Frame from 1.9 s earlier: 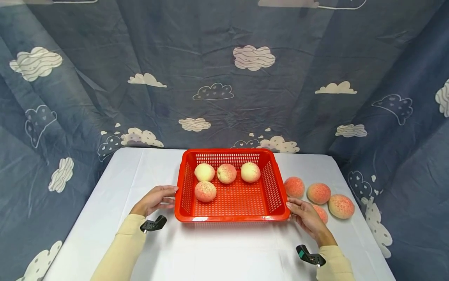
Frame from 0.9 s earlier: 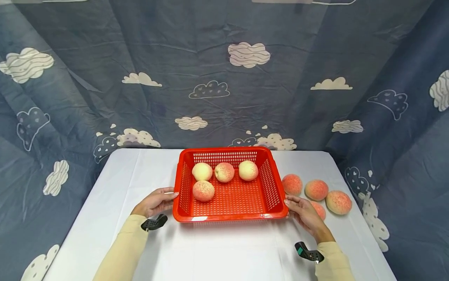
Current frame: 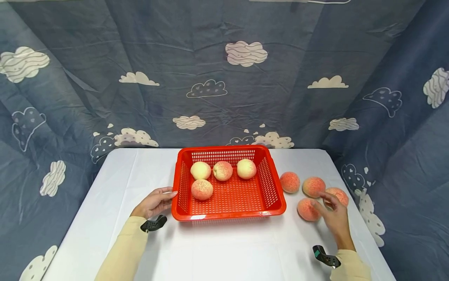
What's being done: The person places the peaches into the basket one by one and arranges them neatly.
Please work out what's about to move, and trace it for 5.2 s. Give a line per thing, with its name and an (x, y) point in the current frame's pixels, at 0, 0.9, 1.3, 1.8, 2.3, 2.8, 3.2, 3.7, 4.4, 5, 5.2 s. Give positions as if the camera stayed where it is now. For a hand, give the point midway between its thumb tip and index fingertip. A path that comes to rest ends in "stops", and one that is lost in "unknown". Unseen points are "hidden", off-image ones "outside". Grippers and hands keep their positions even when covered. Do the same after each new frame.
pink peach: (308, 209) (309, 209) (310, 205) (308, 192) (281, 176) (249, 170) (231, 172) (224, 180) (221, 187) stops
right hand: (319, 196) (313, 206) (314, 202) (311, 187) (284, 172) (253, 168) (235, 170) (229, 177) (226, 183) (229, 184) (230, 182)

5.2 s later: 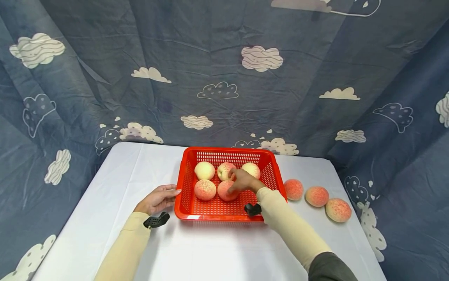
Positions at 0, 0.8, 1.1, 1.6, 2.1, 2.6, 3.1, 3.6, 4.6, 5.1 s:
reddish-pink peach: (293, 190) (293, 190) (293, 190) (292, 188) (293, 186) (292, 186) (295, 180) (296, 171) (256, 177) (252, 186)
right hand: (234, 185) (276, 172) (290, 170) (293, 179) (294, 182) (294, 184) (300, 176) (301, 168) (260, 175) (255, 185)

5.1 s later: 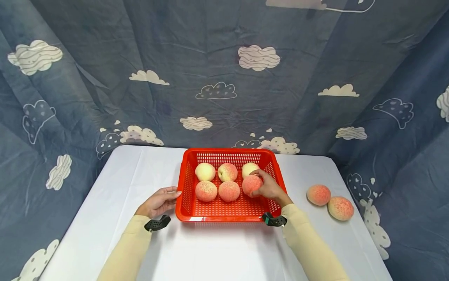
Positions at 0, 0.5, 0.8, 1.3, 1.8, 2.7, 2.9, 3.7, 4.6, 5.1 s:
pink and yellow peach: (319, 195) (319, 195) (319, 195) (319, 195) (319, 195) (317, 194) (314, 193) (304, 194) (303, 182) (288, 178)
right hand: (255, 185) (255, 190) (256, 189) (268, 178) (299, 173) (318, 188) (318, 190) (305, 192) (305, 175) (291, 171)

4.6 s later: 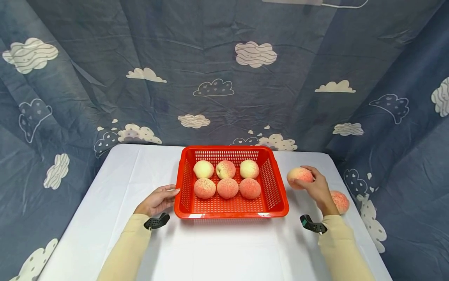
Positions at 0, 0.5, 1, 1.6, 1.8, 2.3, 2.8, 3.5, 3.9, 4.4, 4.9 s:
pink and yellow peach: (300, 178) (286, 174) (265, 178) (235, 191) (227, 192) (216, 200) stops
right hand: (303, 171) (289, 168) (268, 173) (237, 185) (229, 188) (216, 197) (218, 199) (252, 188) (279, 179) (317, 175) (345, 184)

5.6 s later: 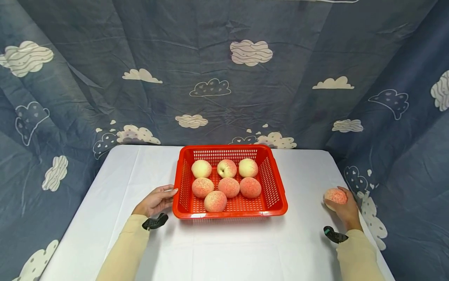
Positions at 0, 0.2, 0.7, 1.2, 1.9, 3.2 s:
red-speckled yellow peach: (335, 198) (335, 198) (326, 193) (309, 184) (280, 179) (241, 199)
right hand: (338, 193) (339, 193) (329, 187) (313, 179) (284, 175) (246, 197)

